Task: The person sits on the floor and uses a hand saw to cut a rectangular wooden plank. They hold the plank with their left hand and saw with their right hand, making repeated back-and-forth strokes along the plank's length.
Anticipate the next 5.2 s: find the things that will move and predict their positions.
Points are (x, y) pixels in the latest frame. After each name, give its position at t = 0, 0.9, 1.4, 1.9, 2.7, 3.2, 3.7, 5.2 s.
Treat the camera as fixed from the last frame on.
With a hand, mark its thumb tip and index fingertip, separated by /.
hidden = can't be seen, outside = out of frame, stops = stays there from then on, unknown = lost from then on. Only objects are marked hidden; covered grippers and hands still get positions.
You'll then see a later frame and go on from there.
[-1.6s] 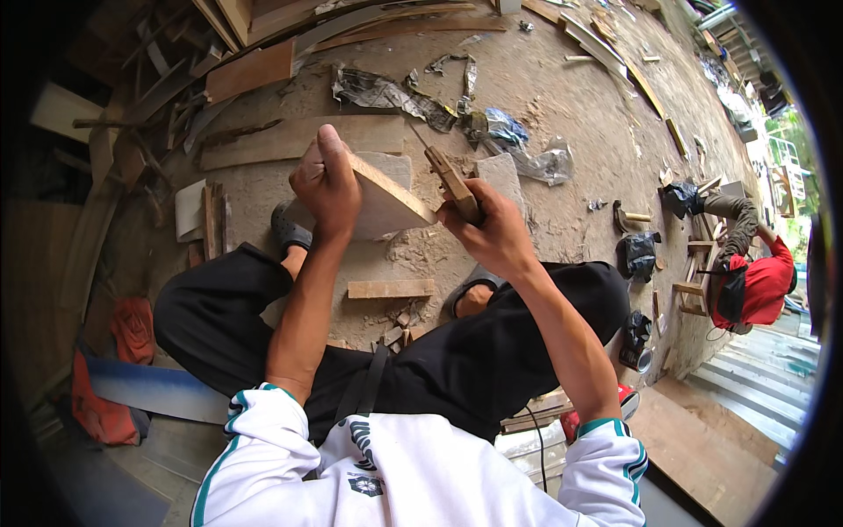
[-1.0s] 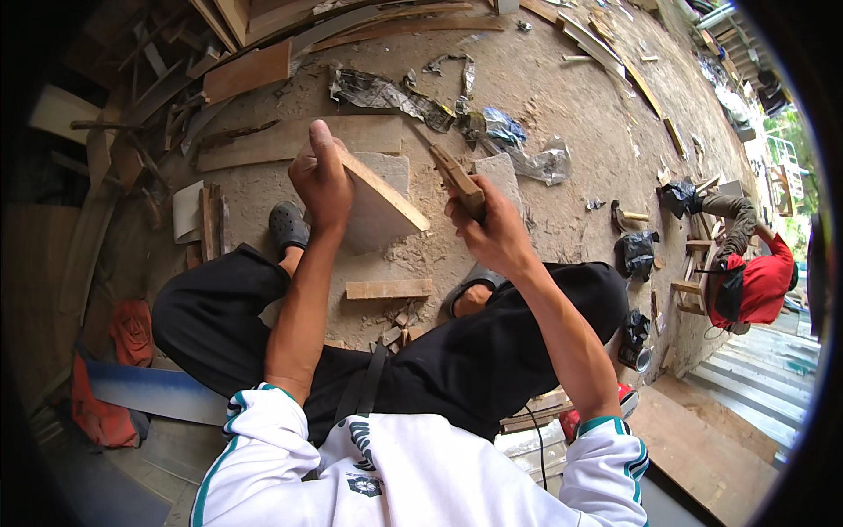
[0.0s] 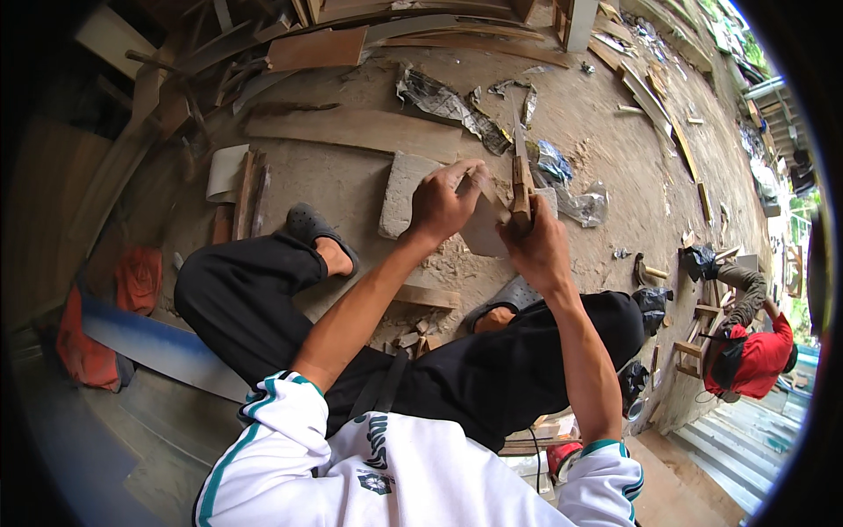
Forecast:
hand saw with wooden handle: (520, 165) (561, 154) (558, 171) (506, 129) (507, 113) (515, 147) (538, 201) (514, 213)
short rectangular wooden plank: (485, 220) (486, 190) (463, 194) (388, 163) (393, 154) (407, 184) (445, 226) (413, 278)
left hand: (484, 173)/(477, 169) (416, 198)/(407, 203) (393, 199)/(383, 204) (286, 182)/(286, 182) (298, 191)/(293, 180) (320, 189)/(315, 186) (365, 211)/(354, 233) (368, 254)/(348, 251)
right hand: (505, 228)/(521, 203) (555, 192)/(564, 180) (550, 180)/(549, 174) (484, 134)/(487, 139) (499, 152)/(505, 147) (505, 183)/(514, 169) (534, 225)/(538, 217) (511, 232)/(522, 229)

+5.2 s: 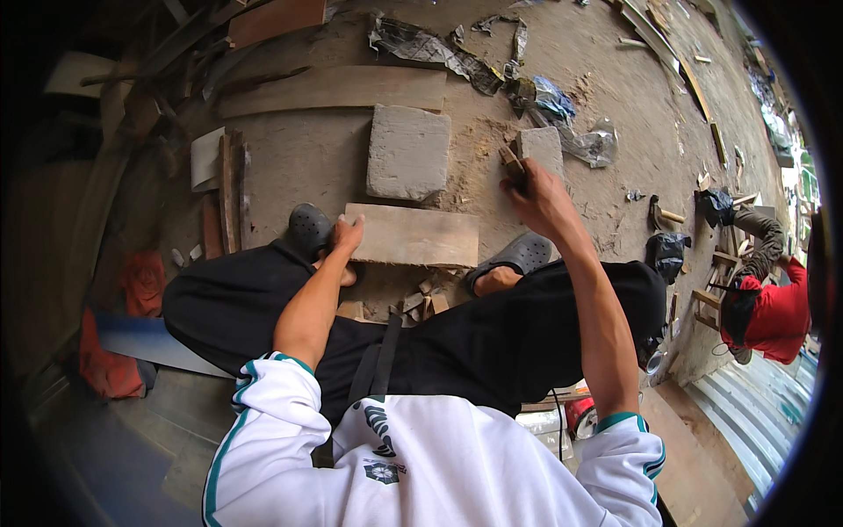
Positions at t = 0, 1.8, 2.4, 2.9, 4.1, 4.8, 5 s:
hand saw with wooden handle: (510, 161) (512, 168) (489, 150) (525, 156) (603, 165) (580, 158) (570, 158)
long wooden plank with a rotted edge: (332, 88) (346, 73) (337, 153) (365, 117) (434, 141) (425, 128) (413, 125)
left hand: (362, 216)/(342, 215) (333, 88)/(341, 94) (326, 147)/(325, 164) (350, 128)/(347, 145) (408, 152)/(410, 172) (360, 128)/(345, 142) (343, 130)/(329, 147)
right hand: (507, 183)/(521, 178) (514, 224)/(528, 198) (487, 171)/(503, 165) (508, 172)/(531, 164) (588, 176)/(599, 189) (571, 182)/(584, 192) (565, 183)/(578, 192)

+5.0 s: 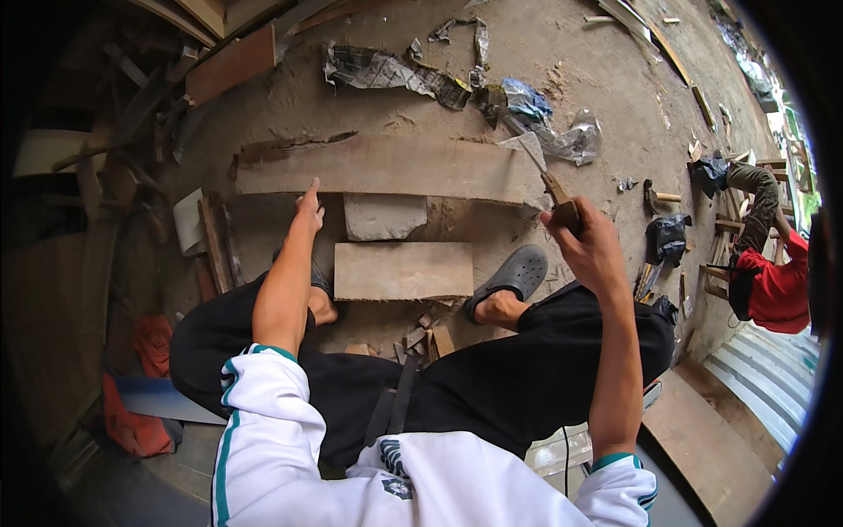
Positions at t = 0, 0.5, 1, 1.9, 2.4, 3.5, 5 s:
hand saw with wooden handle: (549, 184) (572, 154) (569, 173) (549, 174) (577, 162) (559, 229) (551, 232)
short rectangular wooden plank: (403, 270) (403, 270) (403, 270) (404, 267) (416, 241) (455, 191) (452, 192)
long wooden plank with a rotted edge: (382, 166) (382, 170) (385, 188) (362, 190) stops
left hand: (317, 176)/(308, 192) (310, 188)/(309, 191) (322, 221)/(321, 226) (344, 253)/(329, 238) (332, 231)/(316, 215) (399, 186)/(377, 180) (388, 203)/(372, 196)
right hand: (546, 216)/(563, 220) (565, 180)/(577, 193) (563, 198)/(573, 207) (543, 188)/(552, 196) (567, 171)/(569, 181) (529, 265)/(542, 255) (517, 184)/(521, 177)

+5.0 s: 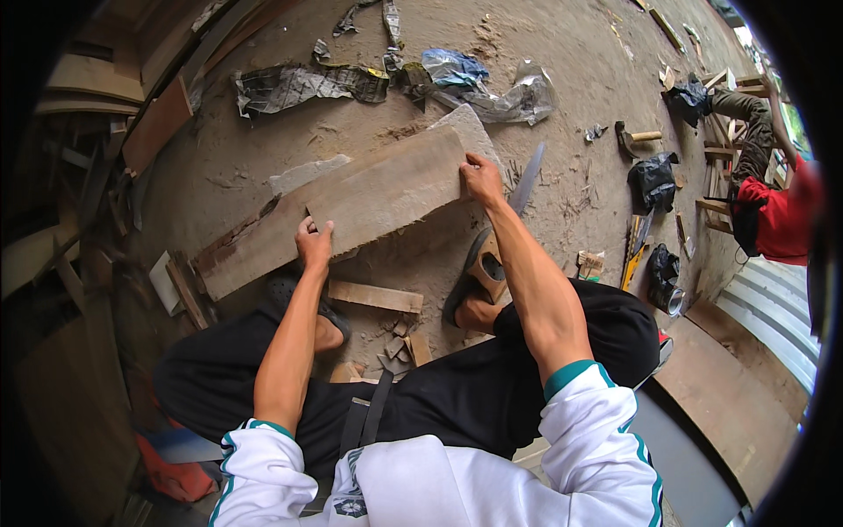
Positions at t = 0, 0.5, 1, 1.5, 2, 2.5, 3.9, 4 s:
short rectangular wooden plank: (391, 192) (386, 188) (377, 189) (378, 191) (371, 186) (378, 178) (394, 167) (390, 168)
left hand: (331, 222)/(315, 217) (325, 223)/(306, 218) (332, 221)/(311, 216) (338, 220)/(314, 213) (335, 215)/(311, 209) (340, 179)/(316, 167) (360, 222)/(338, 157) (347, 244)/(337, 168)
right hand: (461, 163)/(466, 153) (456, 162)/(459, 152) (461, 162)/(463, 152) (467, 163)/(472, 154) (465, 158)/(469, 148) (466, 152)/(471, 143) (454, 177)/(472, 175) (453, 176)/(471, 173)

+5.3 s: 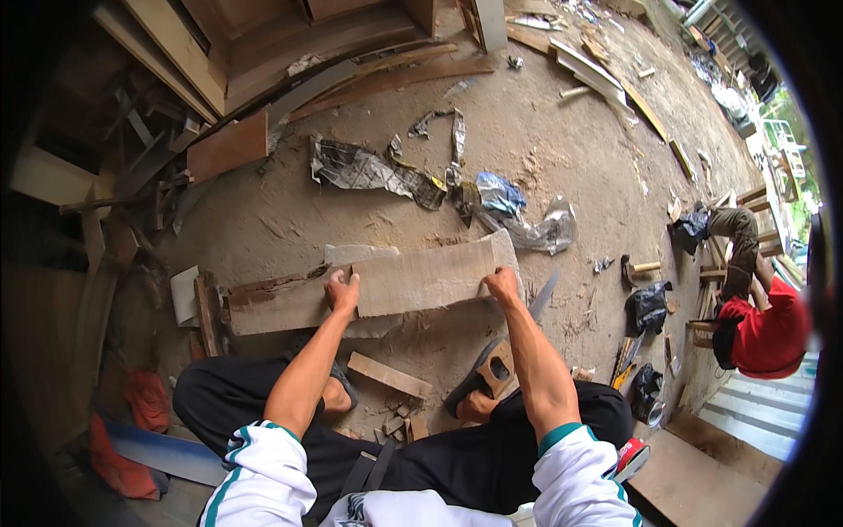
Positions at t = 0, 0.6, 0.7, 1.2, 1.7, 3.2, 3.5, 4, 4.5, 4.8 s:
hand saw with wooden handle: (523, 327) (523, 327) (523, 327) (523, 327) (523, 327) (519, 333) (527, 331) (543, 325) (353, 328) (360, 328)
left hand: (356, 277)/(341, 274) (363, 289)/(353, 279) (359, 290)/(348, 278) (361, 290)/(351, 277) (359, 290)/(349, 278) (376, 303)/(366, 288) (377, 312)/(368, 293) (353, 276)/(350, 261) (353, 262)/(350, 259) (354, 264)/(352, 261)
right hand: (484, 279)/(494, 273) (490, 276)/(497, 271) (484, 274)/(491, 269) (489, 275)/(496, 270) (487, 274)/(491, 272) (479, 366)/(500, 356) (495, 369)/(510, 355) (531, 340)/(529, 347) (356, 378)/(369, 382) (358, 372)/(372, 380)

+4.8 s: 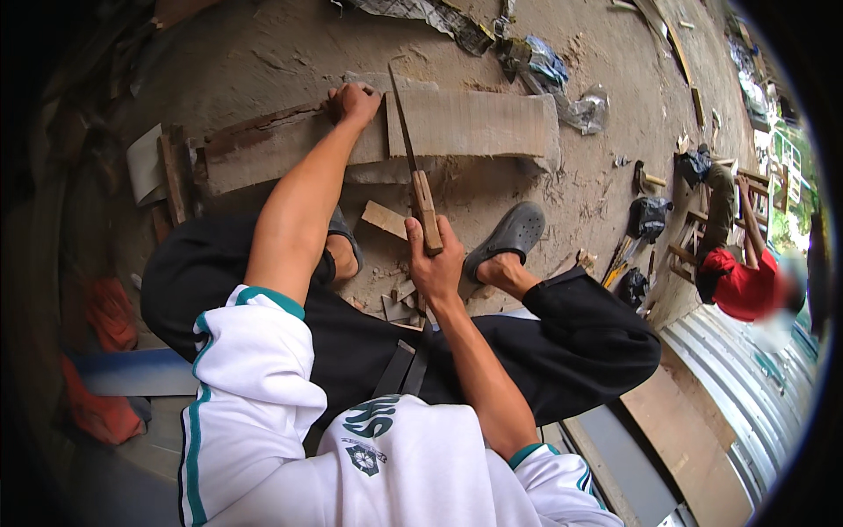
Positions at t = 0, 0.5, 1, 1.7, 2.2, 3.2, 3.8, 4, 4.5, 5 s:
hand saw with wooden handle: (414, 165) (401, 171) (396, 188) (402, 189) (394, 198) (577, 99) (564, 109) stops
right hand: (410, 222)/(421, 232) (395, 231)/(411, 241) (391, 251)/(403, 256) (401, 257)/(409, 259) (385, 260)/(394, 263) (536, 124)/(555, 131) (534, 129)/(549, 133) stops

